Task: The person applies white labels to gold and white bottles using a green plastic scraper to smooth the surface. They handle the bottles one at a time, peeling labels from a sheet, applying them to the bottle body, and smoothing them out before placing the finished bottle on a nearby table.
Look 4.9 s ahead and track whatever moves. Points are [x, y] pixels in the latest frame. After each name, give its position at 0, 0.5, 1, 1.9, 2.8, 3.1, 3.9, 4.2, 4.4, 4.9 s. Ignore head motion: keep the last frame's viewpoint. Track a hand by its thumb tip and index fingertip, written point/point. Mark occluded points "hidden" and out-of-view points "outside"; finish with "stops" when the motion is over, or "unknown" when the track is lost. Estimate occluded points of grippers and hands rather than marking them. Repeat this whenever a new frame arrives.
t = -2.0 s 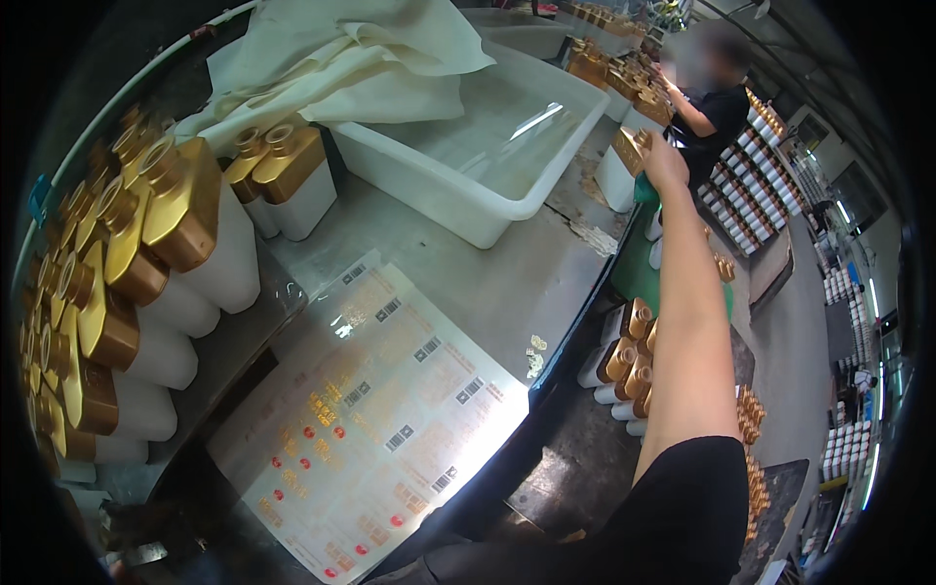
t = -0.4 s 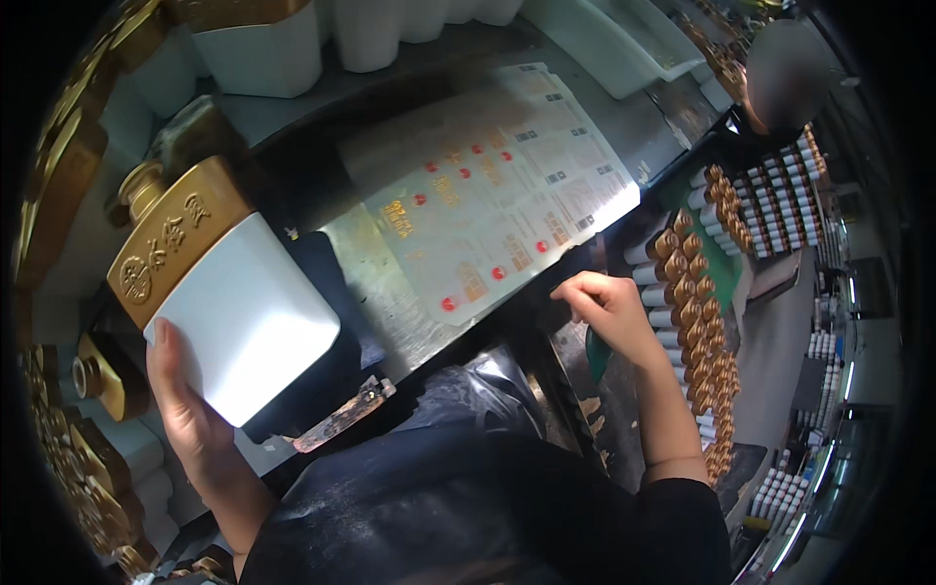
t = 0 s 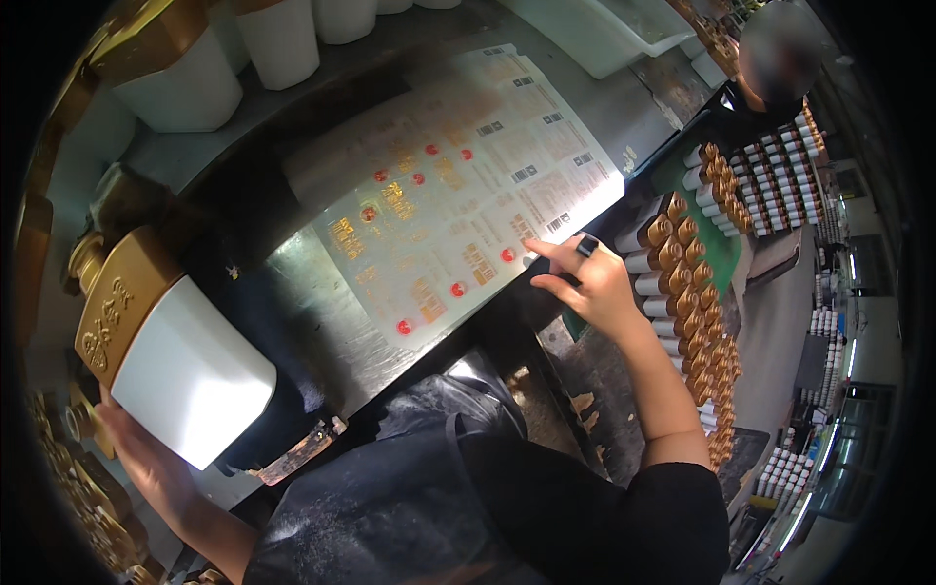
gold and white bottle: [168, 351] [162, 365] [186, 339] [194, 326] [202, 323] [199, 324] [207, 320] [203, 315] [210, 310] [211, 313]
green plastic scraper with metal strip: [575, 317] [609, 274] [551, 307] [267, 439] [264, 435] [252, 436] [317, 343] [314, 349] [334, 401] [321, 402]
label with barcode and text: [576, 206] [576, 206] [584, 218] [166, 409] [177, 407] [175, 406] [196, 389] [196, 389] [204, 377] [204, 378]
left hand: [105, 417]/[111, 367] [81, 413]/[78, 372] [94, 423]/[70, 383] [153, 454]/[113, 370] [150, 375]/[89, 330] [131, 376]/[90, 327] [231, 471]/[148, 396] [237, 454]/[136, 392] [182, 406]/[100, 355] [168, 394]/[99, 338]
right hand: [543, 276]/[538, 240] [573, 244]/[576, 201] [582, 241]/[571, 229] [262, 427]/[200, 415] [191, 337]/[122, 292] [179, 323]/[114, 291] [321, 362]/[231, 316] [291, 350]/[227, 307] [212, 343]/[204, 222] [212, 361]/[202, 229]

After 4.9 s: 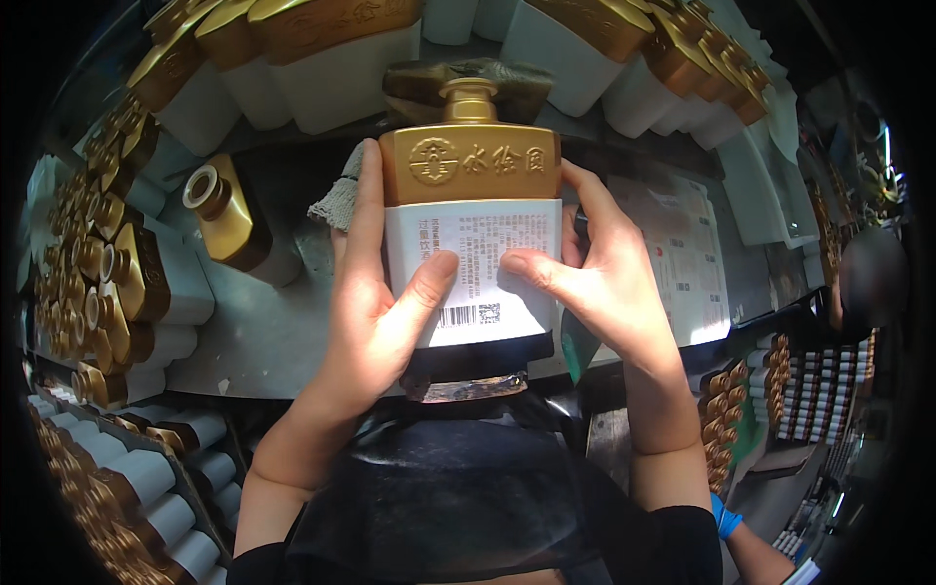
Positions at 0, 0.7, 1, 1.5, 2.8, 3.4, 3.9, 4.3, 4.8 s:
green plastic scraper with metal strip: [576, 347] [582, 348] [584, 356] [604, 336] [588, 338] [592, 336] [592, 340] [603, 341] [655, 278]
left hand: [453, 254]/[377, 149] [464, 262]/[372, 144] [474, 290]/[374, 147] [451, 236]/[370, 142] [456, 243]/[377, 133] [467, 264]/[382, 129] [468, 285]/[376, 133] [463, 273]/[379, 133] [423, 260]/[365, 143]
right hand: [509, 262]/[547, 171] [500, 273]/[542, 173] [503, 291]/[543, 170] [517, 237]/[543, 176] [510, 250]/[538, 179] [512, 253]/[540, 165] [507, 272]/[534, 175] [513, 265]/[535, 167] [675, 165]/[593, 179]

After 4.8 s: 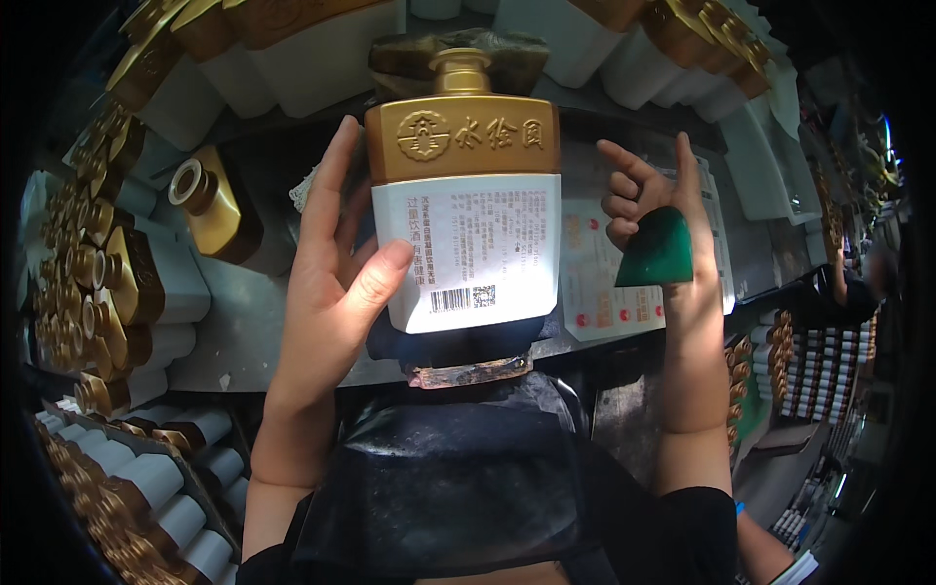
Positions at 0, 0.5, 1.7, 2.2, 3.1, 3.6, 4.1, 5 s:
gold and white bottle: [465, 205] [452, 208] [461, 252] [473, 199] [440, 233] [447, 194] stops
green plastic scraper with metal strip: [657, 252] [611, 247] [349, 158] [552, 298] [556, 336] [649, 296] [630, 342] [674, 373]
label with red logo: [597, 306] [597, 306] [597, 306] [597, 306] [597, 306] [597, 306] [587, 311] [609, 355]
left hand: [414, 243]/[347, 125] [436, 209]/[367, 111] [281, 243]/[299, 185] [447, 324]/[286, 187] [395, 331]/[344, 208] [431, 327]/[316, 198] [334, 363]/[309, 283] [575, 377]/[604, 348]
right hand: [673, 135]/[589, 151] [604, 262]/[617, 201] [395, 230]/[384, 208] [575, 312]/[576, 262] [503, 268]/[508, 208] [621, 228]/[616, 183] [597, 342]/[593, 325] [673, 374]/[609, 305]

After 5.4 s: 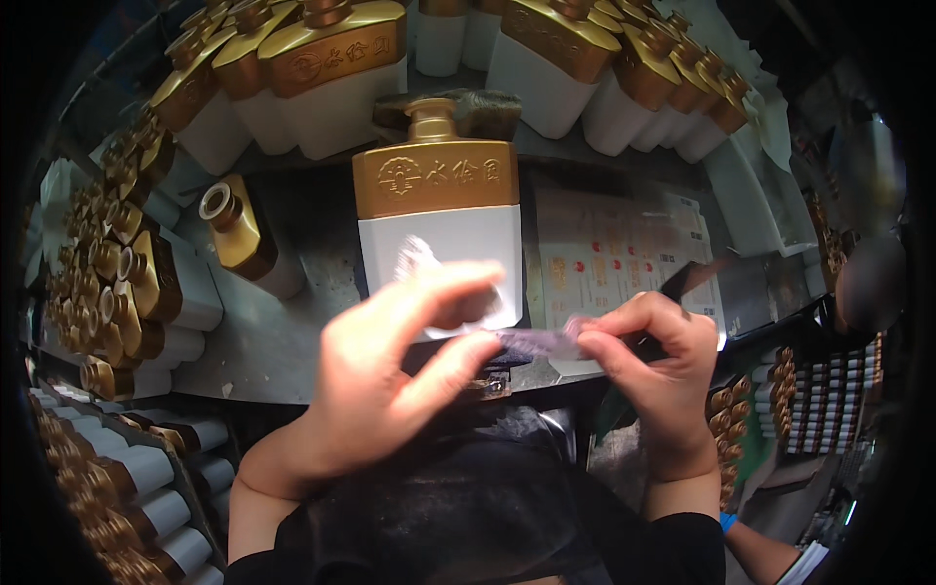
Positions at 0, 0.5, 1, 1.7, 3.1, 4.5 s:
green plastic scraper with metal strip: [614, 402] [651, 345] [542, 390] [782, 236] [570, 368] [531, 355]
label with red logo: [538, 341] [568, 356] [460, 334] [772, 199] [471, 283] [453, 281]
left hand: [492, 342]/[500, 273] [444, 347]/[373, 221] [444, 374]/[397, 231] [267, 214]/[266, 191] [372, 316]/[348, 222] [413, 248]/[366, 167]
right hand: [584, 338]/[596, 328] [583, 338]/[607, 331] [473, 326]/[487, 312] [786, 214]/[791, 218] [520, 239]/[527, 252] [491, 257]/[529, 192]

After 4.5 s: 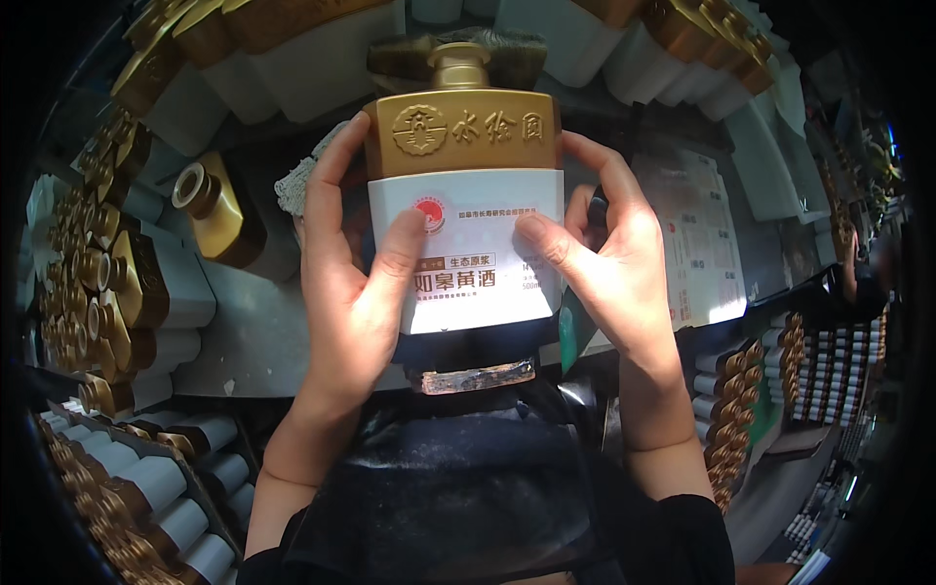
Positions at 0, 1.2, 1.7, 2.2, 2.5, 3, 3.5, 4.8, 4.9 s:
green plastic scraper with metal strip: [567, 333] [567, 342] [567, 344] [614, 312] [600, 316] [598, 309] [559, 356] [528, 369] [528, 369]
left hand: [428, 215]/[363, 123] [434, 257]/[364, 138] [437, 257]/[366, 141] [385, 328]/[322, 222] [447, 360]/[386, 254] [428, 346]/[373, 256] [426, 248]/[363, 157] [415, 249]/[475, 196] [421, 253]/[482, 200]
right hand: [520, 223]/[556, 146] [515, 248]/[555, 148] [511, 252]/[555, 147] [572, 315]/[582, 233] [552, 338]/[559, 264] [556, 322]/[563, 254] [512, 267]/[552, 177] [481, 386]/[461, 348] [482, 386]/[461, 349]

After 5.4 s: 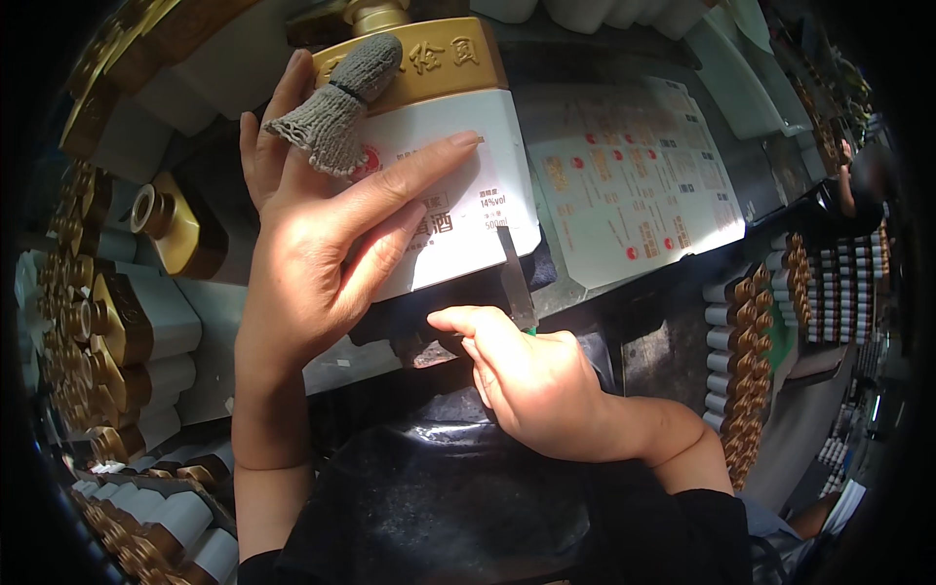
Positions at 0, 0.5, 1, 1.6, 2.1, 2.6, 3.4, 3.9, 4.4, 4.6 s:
gold and white bottle: [427, 154] [426, 151] [424, 149] [410, 154] [409, 152] [403, 151] [399, 149] [399, 149] [390, 146] [390, 146]
green plastic scraper with metal strip: [526, 326] [529, 327] [550, 337] [612, 297] [605, 299] [640, 114] [534, 257] [529, 253] [401, 119] [426, 262]
left hand: [395, 224]/[450, 153] [398, 222]/[453, 153] [390, 211]/[432, 139] [397, 245]/[296, 123] [397, 241]/[297, 125] [402, 244]/[307, 131] [399, 239]/[306, 133] [372, 238]/[297, 146] [279, 256]/[268, 192] [289, 257]/[277, 191]
right hand: [479, 349]/[445, 314] [478, 350]/[444, 316] [499, 358]/[464, 327] [489, 203]/[535, 171] [486, 208]/[540, 173] [625, 86]/[624, 45] [566, 262]/[553, 246] [558, 262]/[538, 253] [447, 286]/[406, 287] [493, 230]/[469, 216]

